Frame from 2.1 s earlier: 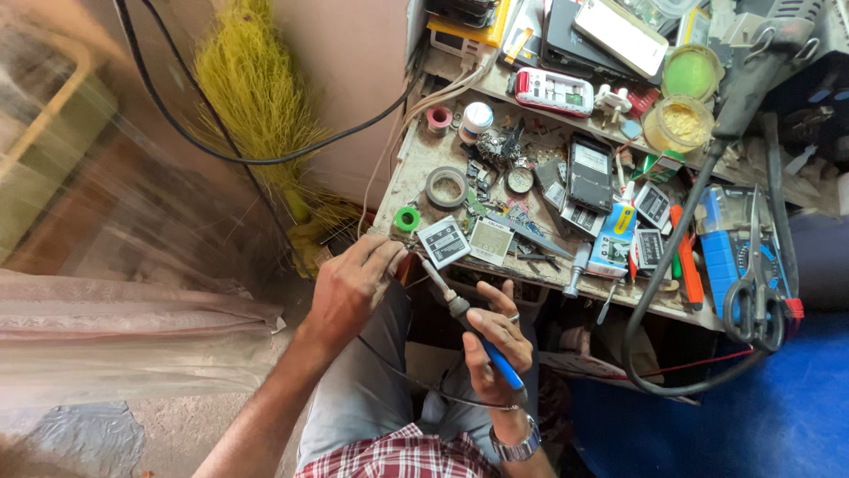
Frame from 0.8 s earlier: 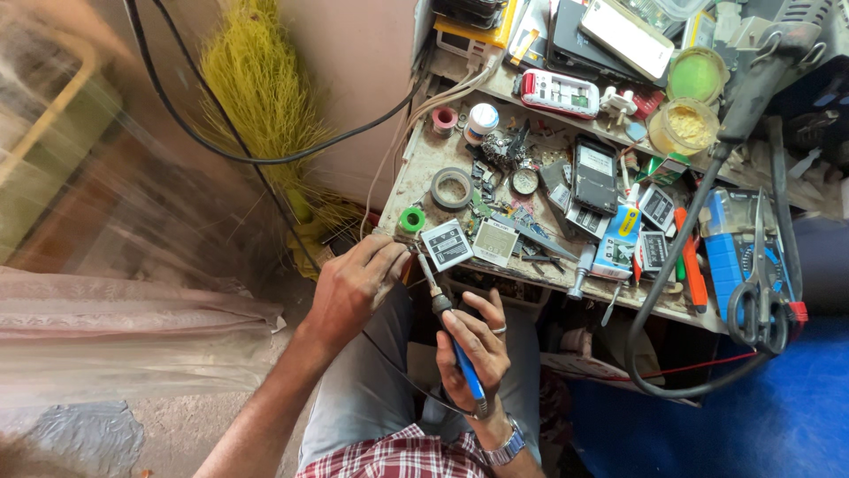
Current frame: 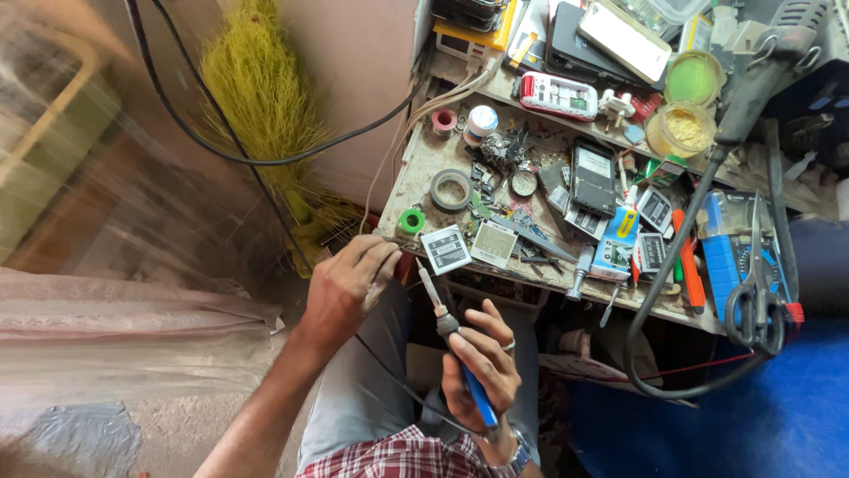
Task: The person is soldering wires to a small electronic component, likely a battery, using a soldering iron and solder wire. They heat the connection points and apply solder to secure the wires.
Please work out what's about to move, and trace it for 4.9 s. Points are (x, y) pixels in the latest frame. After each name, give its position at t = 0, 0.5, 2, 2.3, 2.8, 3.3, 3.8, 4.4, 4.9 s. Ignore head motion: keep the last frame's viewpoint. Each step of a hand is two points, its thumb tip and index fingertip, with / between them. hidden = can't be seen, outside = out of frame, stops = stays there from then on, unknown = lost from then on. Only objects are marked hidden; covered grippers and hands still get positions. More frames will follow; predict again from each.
blue-handled soldering iron: (456, 341) (474, 321) (451, 324) (453, 321) (470, 307) (466, 277) (482, 270) (470, 280) (476, 269)
thin wire with small black plug: (402, 252) (400, 285) (422, 328) (422, 333) (429, 329) (435, 268) (439, 272) (401, 247) (393, 248)
left hand: (394, 263)/(394, 247) (393, 293)/(390, 278) (420, 333)/(425, 334) (414, 337)/(425, 345) (417, 345)/(417, 331) (430, 274)/(435, 266) (434, 287)/(432, 271) (396, 256)/(390, 246) (390, 254)/(381, 247)
right hand: (445, 353)/(451, 336) (448, 335)/(464, 312) (430, 337)/(437, 324) (428, 341)/(438, 322) (440, 323)/(456, 306) (446, 272)/(457, 269) (460, 276)/(476, 275) (440, 284)/(456, 276) (460, 266)/(465, 270)

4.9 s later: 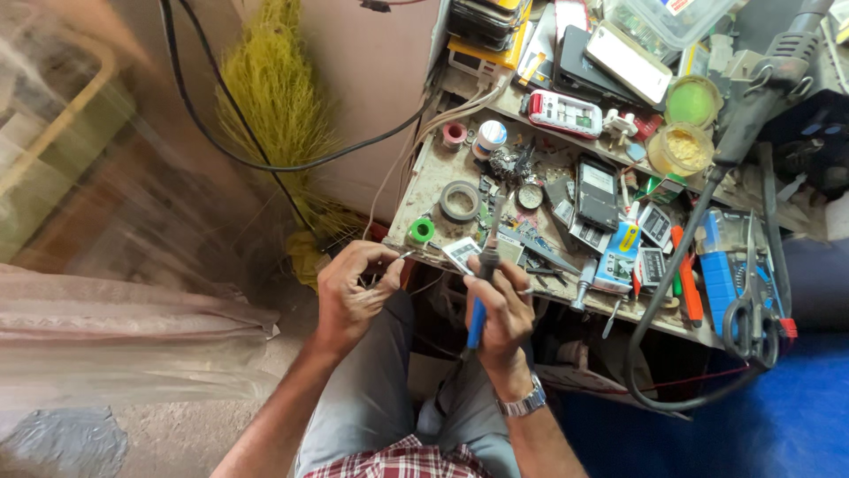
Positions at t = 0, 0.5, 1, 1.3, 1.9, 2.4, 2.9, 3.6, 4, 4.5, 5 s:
blue-handled soldering iron: (484, 279) (699, 264) (668, 269) (503, 324) (475, 324) (472, 324) (470, 325) (469, 326) (467, 326) (481, 325) (488, 331)
white battery with black label: (463, 255) (663, 234) (649, 237) stops
right hand: (468, 275)/(474, 280) (669, 254)/(691, 255) (644, 265)/(657, 259) (496, 343)/(498, 310) (473, 328)/(473, 303) (469, 325)/(468, 302) (466, 328)/(464, 306) (466, 328)/(463, 307) (462, 329)/(460, 306) (475, 331)/(474, 309) (474, 333)/(482, 312)

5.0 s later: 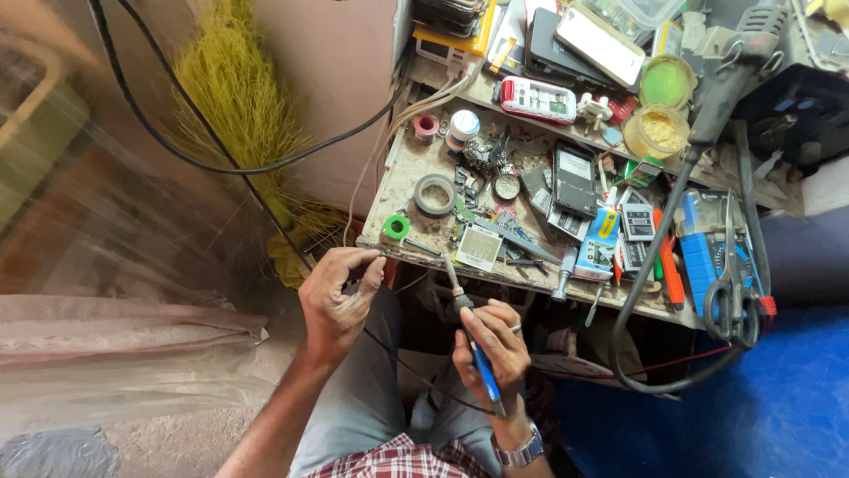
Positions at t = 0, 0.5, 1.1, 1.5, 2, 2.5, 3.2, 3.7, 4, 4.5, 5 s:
blue-handled soldering iron: (472, 327) (498, 324) (507, 342) (516, 346) (527, 344) (542, 337) (575, 300) (572, 297) (571, 295) (567, 288) (563, 282)
white battery with beige label: (479, 247) (479, 247) (479, 247) (479, 247) (479, 247) (479, 247) (479, 247) (479, 247) (479, 247) (484, 248) (443, 224)
thin wire with small black plug: (383, 254) (421, 290) (466, 346) (472, 353) (478, 350) (493, 339) (535, 296) (534, 291) (533, 289) (530, 282) (522, 279)
left hand: (382, 262)/(373, 252) (416, 297)/(412, 288) (459, 355)/(457, 340) (463, 357)/(464, 343) (466, 352)/(471, 341) (479, 342)/(477, 328) (486, 262)/(472, 234) (503, 265)/(470, 200) (498, 262)/(474, 219) (506, 258)/(481, 223) (447, 215)/(447, 210)
right hand: (459, 329)/(465, 308) (469, 337)/(484, 312) (472, 357)/(493, 339) (476, 365)/(505, 345) (482, 362)/(515, 345) (498, 350)/(533, 338) (534, 305)/(567, 298) (534, 300)/(561, 291) (533, 299)/(559, 291) (531, 290)/(557, 280) (526, 288)/(552, 275)

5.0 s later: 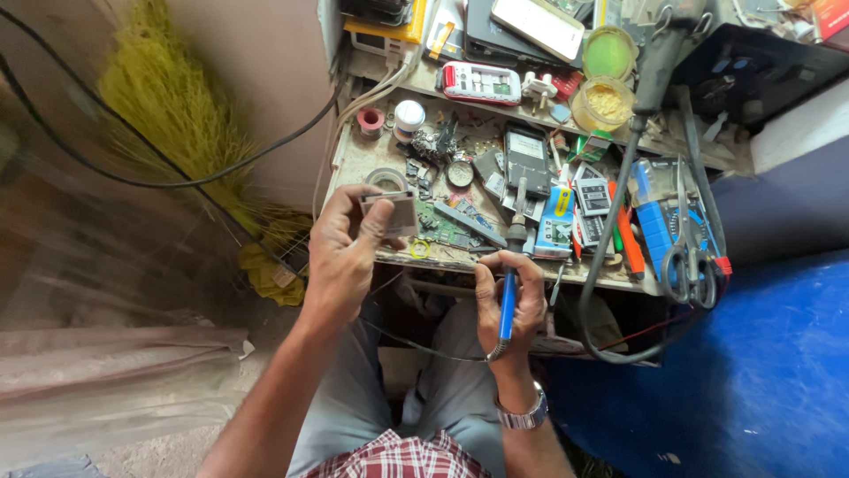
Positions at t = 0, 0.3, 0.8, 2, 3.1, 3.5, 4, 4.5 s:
blue-handled soldering iron: (513, 259) (510, 258) (506, 259) (498, 248) (454, 244) (455, 247) (456, 249) (455, 255)
white battery with beige label: (391, 215) (378, 241) (397, 255) (381, 241) (369, 247) (368, 251) (360, 268) (359, 276)
thin wire with small black plug: (474, 262) (469, 263) (461, 264) (458, 255) (407, 263) (408, 264) (405, 269) (403, 275)
left hand: (386, 205)/(388, 200) (385, 233)/(368, 219) (423, 263)/(398, 230) (412, 247)/(385, 210) (400, 252)/(374, 202) (399, 253)/(363, 205) (393, 269)/(350, 216) (391, 274)/(344, 221)
right hand: (479, 269)/(502, 254) (474, 270)/(496, 255) (469, 273)/(494, 258) (462, 260)/(485, 246) (415, 268)/(438, 250) (416, 273)/(442, 254) (415, 279)/(446, 256) (413, 286)/(444, 264)

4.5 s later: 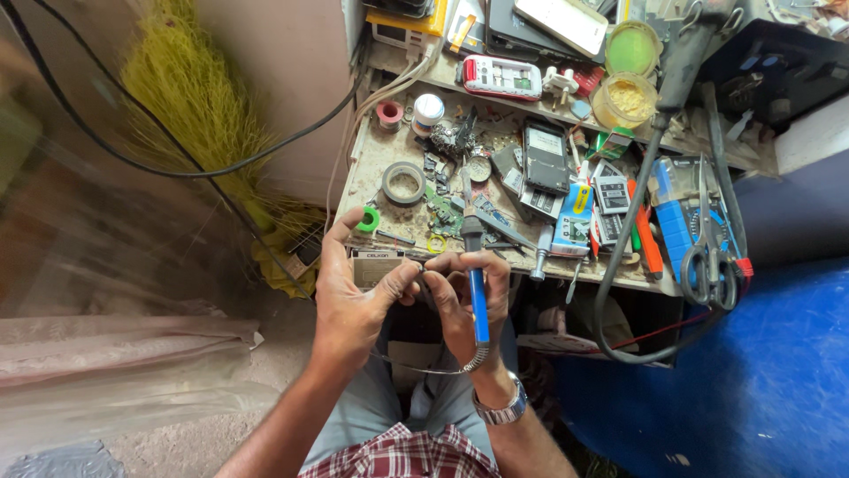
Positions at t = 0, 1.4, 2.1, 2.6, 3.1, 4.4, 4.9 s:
blue-handled soldering iron: (475, 250) (470, 258) (477, 259) (475, 259) (468, 237) (483, 256) (497, 279)
white battery with beige label: (378, 268) (383, 263) (376, 275) (376, 276) (362, 274) (387, 295) (360, 287)
thin wire with small black plug: (423, 268) (419, 278) (421, 277) (420, 277) (401, 274) (417, 286) (375, 266)
left hand: (412, 267)/(365, 212) (416, 271)/(378, 203) (411, 275)/(370, 220) (410, 275)/(368, 222) (394, 270)/(351, 226) (404, 294)/(383, 242) (390, 288)/(366, 241)
right hand: (431, 279)/(464, 258) (421, 287)/(459, 266) (429, 286)/(469, 265) (426, 285)/(466, 264) (435, 244)/(460, 229) (452, 271)/(471, 262) (470, 296)/(483, 284)

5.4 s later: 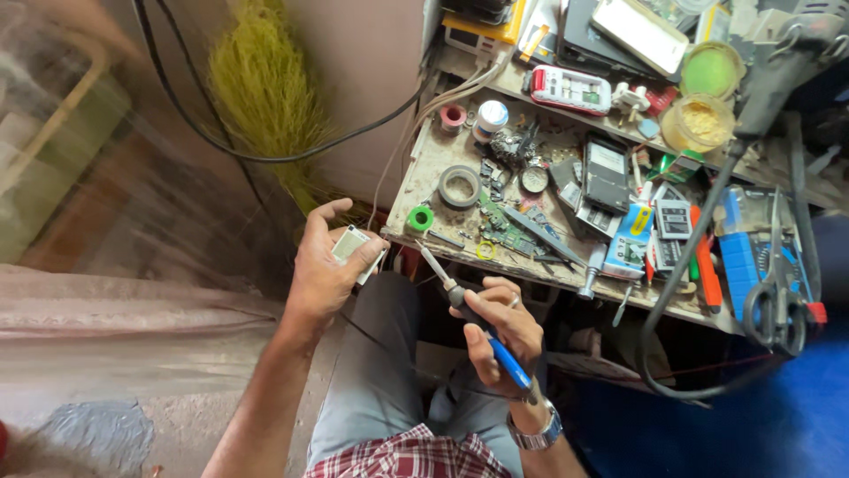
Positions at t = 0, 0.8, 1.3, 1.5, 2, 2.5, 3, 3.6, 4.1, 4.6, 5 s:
blue-handled soldering iron: (475, 319) (466, 303) (463, 304) (465, 304) (464, 304) (466, 302) (472, 300) (473, 299) (465, 300) stops
white battery with beige label: (356, 252) (370, 249) (370, 251) (370, 250) (367, 250) (367, 249) (365, 251) (365, 250) (372, 250) stops
left hand: (381, 243)/(349, 203) (398, 243)/(358, 198) (397, 244)/(358, 200) (398, 242)/(358, 199) (396, 243)/(357, 201) (395, 242)/(356, 200) (393, 243)/(357, 200) (392, 244)/(354, 200) (396, 245)/(357, 201) stops
right hand: (470, 326)/(468, 294) (453, 305)/(455, 284) (451, 309)/(448, 290) (452, 308)/(450, 289) (453, 311)/(452, 289) (454, 310)/(452, 288) (462, 309)/(460, 288) (459, 305)/(461, 285) (452, 306)/(452, 284) stops

